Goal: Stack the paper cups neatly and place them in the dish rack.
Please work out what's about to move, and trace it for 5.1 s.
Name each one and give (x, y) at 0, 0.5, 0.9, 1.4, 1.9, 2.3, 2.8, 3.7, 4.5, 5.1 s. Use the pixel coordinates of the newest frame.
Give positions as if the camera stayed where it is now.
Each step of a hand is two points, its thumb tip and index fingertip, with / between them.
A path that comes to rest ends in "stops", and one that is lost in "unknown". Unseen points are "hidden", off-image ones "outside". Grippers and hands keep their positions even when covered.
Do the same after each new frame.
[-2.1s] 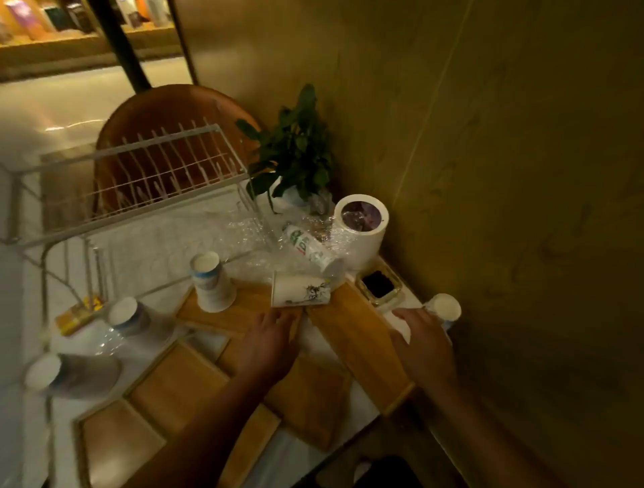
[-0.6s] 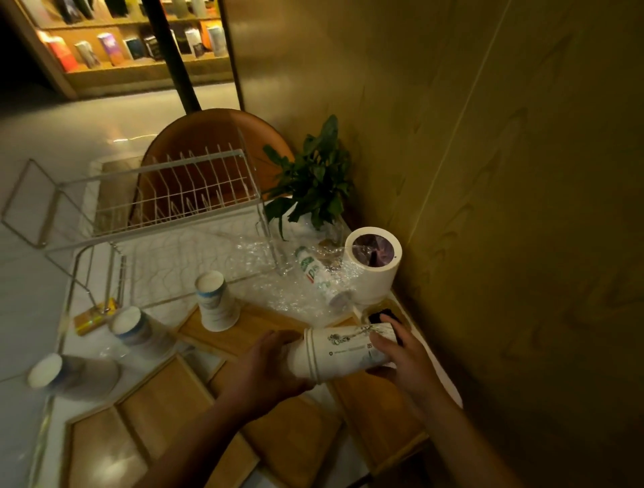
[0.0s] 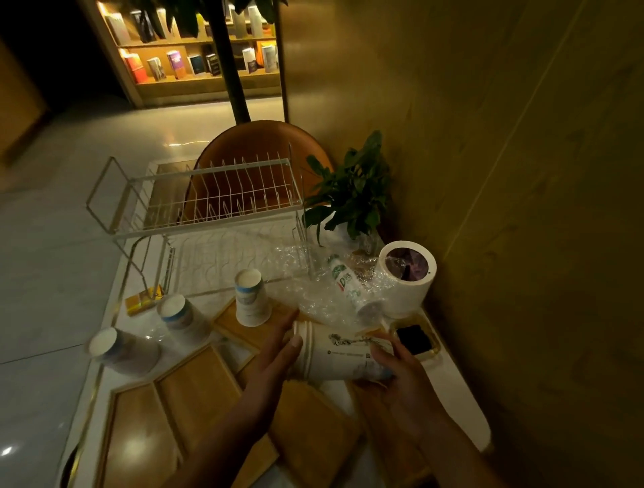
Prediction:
white paper cup with printed drawing: (299, 349) (243, 367) hidden hidden hidden hidden hidden hidden hidden hidden
white paper cup with blue base: (347, 354) (293, 365) (162, 375) (135, 378) (148, 373) (124, 391) hidden hidden hidden hidden
white paper cup with blue base: (251, 297) (251, 297) (251, 297) (243, 302) (233, 319) (195, 361) (169, 388) (122, 409) hidden hidden
white paper cup with blue base: (182, 318) (182, 318) (182, 318) (182, 318) (182, 318) (182, 318) (182, 318) (181, 322) (131, 384) (67, 310)
left hand: (301, 341)/(298, 308) (273, 374)/(246, 326) (154, 381)/(134, 354) (111, 384)/(107, 372) (125, 382)/(117, 370) (115, 379)/(120, 362) (131, 406)/(116, 384) (74, 432)/(66, 422) (74, 397)/(67, 391) (115, 434)/(91, 417)
right hand: (368, 353)/(364, 339) (311, 361)/(313, 347) (231, 325)/(241, 305) (233, 291)/(232, 265) (240, 302)/(246, 284) (201, 343)/(210, 323) (175, 371)/(179, 350) (179, 313)/(191, 283) (108, 394)/(138, 346) (52, 314)/(42, 261)

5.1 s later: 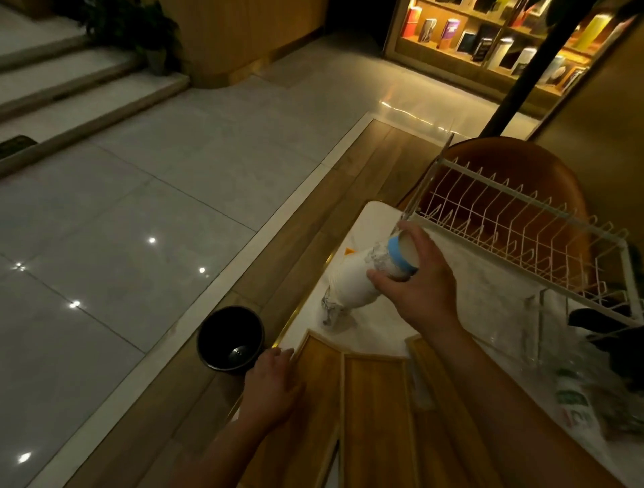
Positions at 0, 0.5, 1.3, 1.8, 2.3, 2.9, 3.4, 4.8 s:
white paper cup with blue base: (370, 272) (342, 290) (346, 311) (371, 305) (379, 318) (393, 331) (400, 367) (521, 188)
white printed paper cup: (333, 310) (333, 310) (333, 326) (321, 315) (325, 318) (335, 319) hidden hidden
left hand: (304, 378)/(291, 343) (311, 390)/(292, 348) (311, 391)/(292, 349) (311, 394)/(292, 351) (313, 313)/(325, 317) (338, 284)/(349, 275) (388, 344)/(382, 318) (409, 406)/(395, 368)
right hand: (369, 273)/(398, 224) (334, 297)/(342, 253) (340, 321)/(350, 281) (364, 313)/(396, 277) (377, 320)/(411, 295) (399, 335)/(419, 313) (401, 389)/(426, 322) (494, 214)/(527, 165)

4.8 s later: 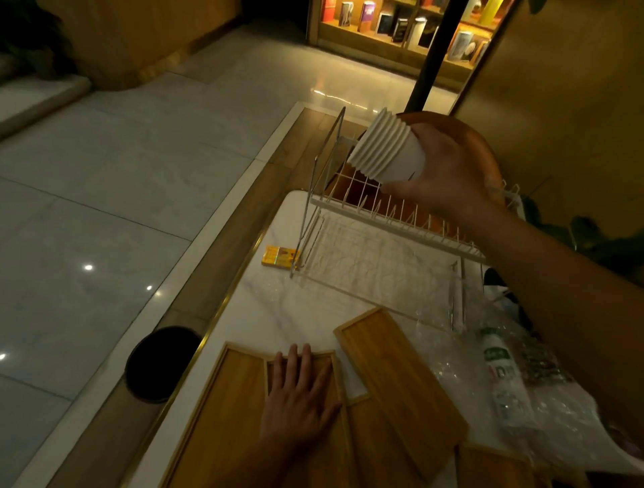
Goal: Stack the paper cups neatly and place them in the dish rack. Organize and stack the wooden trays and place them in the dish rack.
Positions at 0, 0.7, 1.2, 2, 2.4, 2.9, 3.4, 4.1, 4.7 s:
white paper cup with blue base: (402, 156) (379, 176) (379, 171) (380, 172) (391, 184) (393, 193) stops
rectangular wooden tray: (495, 470) (495, 470) (495, 470) (495, 470) (495, 470) (495, 470) outside outside outside
rectangular wooden tray: (312, 438) (312, 438) (312, 438) (312, 438) (312, 438) (312, 438) (312, 438) (349, 476) outside
rectangular wooden tray: (223, 423) (223, 423) (223, 423) (223, 423) (223, 423) (223, 423) (227, 445) outside outside
left hand: (339, 402)/(325, 363) (339, 404)/(325, 368) (339, 402)/(324, 364) (339, 403)/(324, 367) (326, 394)/(318, 354) (282, 454)/(270, 414) (237, 436)/(199, 413) (246, 466)/(253, 457) (252, 471)/(242, 447)
right hand: (381, 187)/(406, 131) (371, 199)/(380, 156) (379, 199)/(386, 160) (381, 193)/(395, 152) (406, 197)/(416, 161) (427, 413)/(430, 390) outside outside (408, 442)/(405, 421)

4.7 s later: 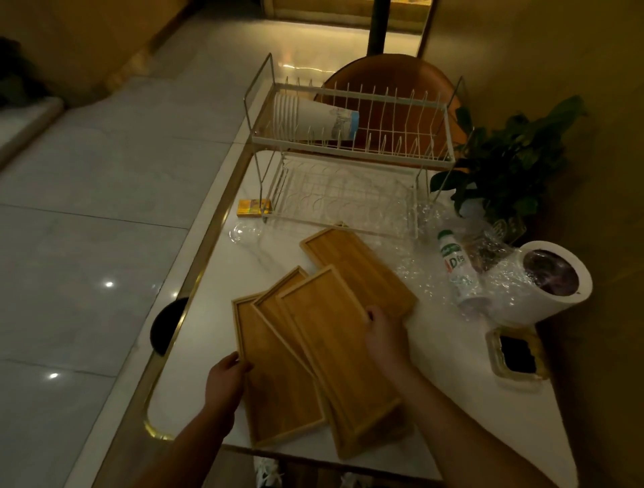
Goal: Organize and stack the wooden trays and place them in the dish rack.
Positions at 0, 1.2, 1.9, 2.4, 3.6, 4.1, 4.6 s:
rectangular wooden tray: (362, 270) (366, 285) (326, 344) (359, 343) (421, 345) (418, 355) (407, 354)
rectangular wooden tray: (339, 349) (322, 351) (322, 351) (352, 355) (418, 356) (427, 361) (423, 365)
rectangular wooden tray: (292, 322) (292, 322) (292, 322) (317, 326) (383, 336) (390, 337) (390, 337)
rectangular wooden tray: (277, 374) (278, 377) (275, 378) (307, 369) (363, 367) (350, 349) (350, 349)
rectangular wooden tray: (374, 431) (374, 431) (374, 431) (399, 424) (457, 438) (444, 360) (444, 360)
left hand: (248, 361)/(241, 350) (253, 362)/(245, 353) (255, 346)/(260, 370) (299, 326)/(283, 337) (347, 366)/(344, 347) (391, 360)/(387, 352) (396, 356)/(363, 338)
right hand: (368, 319)/(366, 307) (414, 287)/(411, 288) (373, 356)/(376, 352) (379, 357)/(405, 335) (447, 360)/(453, 356) (439, 368)/(447, 350) (426, 370)/(438, 354)

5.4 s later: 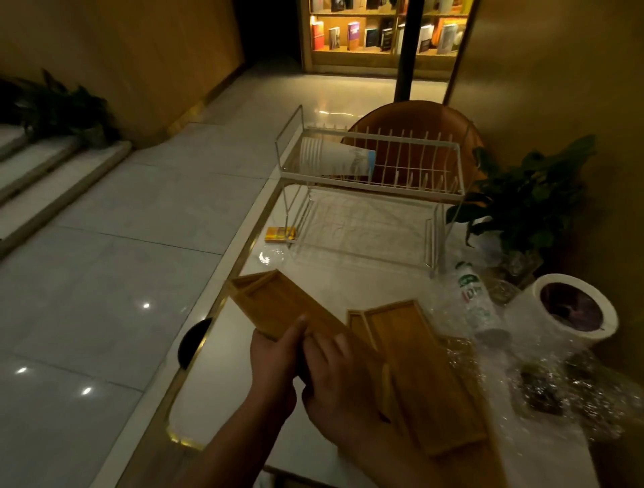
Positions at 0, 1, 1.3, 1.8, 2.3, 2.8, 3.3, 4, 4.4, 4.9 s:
rectangular wooden tray: (307, 324) (286, 354) (288, 356) (288, 357) (286, 356) (285, 358) (282, 359) (283, 341) stops
rectangular wooden tray: (425, 374) (425, 374) (425, 374) (425, 374) (425, 374) (425, 374) (425, 374) (425, 374) (417, 368) (407, 353)
rectangular wooden tray: (364, 347) (364, 347) (364, 347) (364, 347) (364, 347) (364, 347) (364, 347) (364, 347) (372, 389) (377, 388)
left hand: (308, 319)/(305, 320) (262, 313)/(253, 312) (260, 322)/(265, 318) (263, 321)/(259, 317) (251, 346)/(257, 346) (246, 348)/(253, 348) (243, 349)/(252, 348) (298, 361)/(301, 344) (352, 399)/(347, 395) (344, 396)/(343, 393)
right hand: (310, 382)/(298, 339) (294, 337)/(297, 337) (302, 342)/(307, 339) (312, 348)/(319, 345) (311, 348)/(314, 348) (309, 353)/(312, 348) (305, 352)/(307, 348) (387, 375)/(401, 358) (395, 446)/(410, 421) (412, 401)/(419, 398)

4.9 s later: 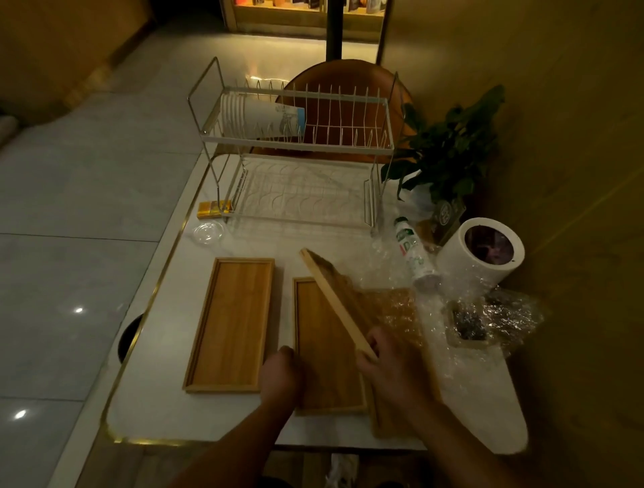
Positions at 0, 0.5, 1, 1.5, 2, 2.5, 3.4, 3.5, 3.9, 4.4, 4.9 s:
rectangular wooden tray: (347, 307) (340, 316) (328, 324) (304, 323) (267, 320) (242, 320) (234, 317) (233, 317) (230, 317) (228, 316) (229, 311)
rectangular wooden tray: (326, 347) (313, 345) (297, 318) (267, 314) hidden hidden hidden hidden hidden hidden hidden
left hand: (296, 361)/(296, 358) (301, 344)/(311, 340) (306, 341)/(308, 338) (276, 329)/(282, 326) (241, 332)/(242, 305) (215, 318)/(218, 322) (209, 315)/(206, 312) (208, 316)/(206, 312) (201, 316)/(199, 307) (196, 320)/(205, 312) (246, 340)/(243, 309)
right hand: (358, 352)/(364, 348) (328, 366)/(336, 365) (307, 371)/(300, 356) (341, 328)/(350, 315) (292, 315)/(295, 300) (268, 311)/(278, 303) (258, 311)/(272, 308) (257, 312)/(271, 309) (261, 315)/(267, 307) (262, 316)/(267, 311) (383, 371)/(385, 361)

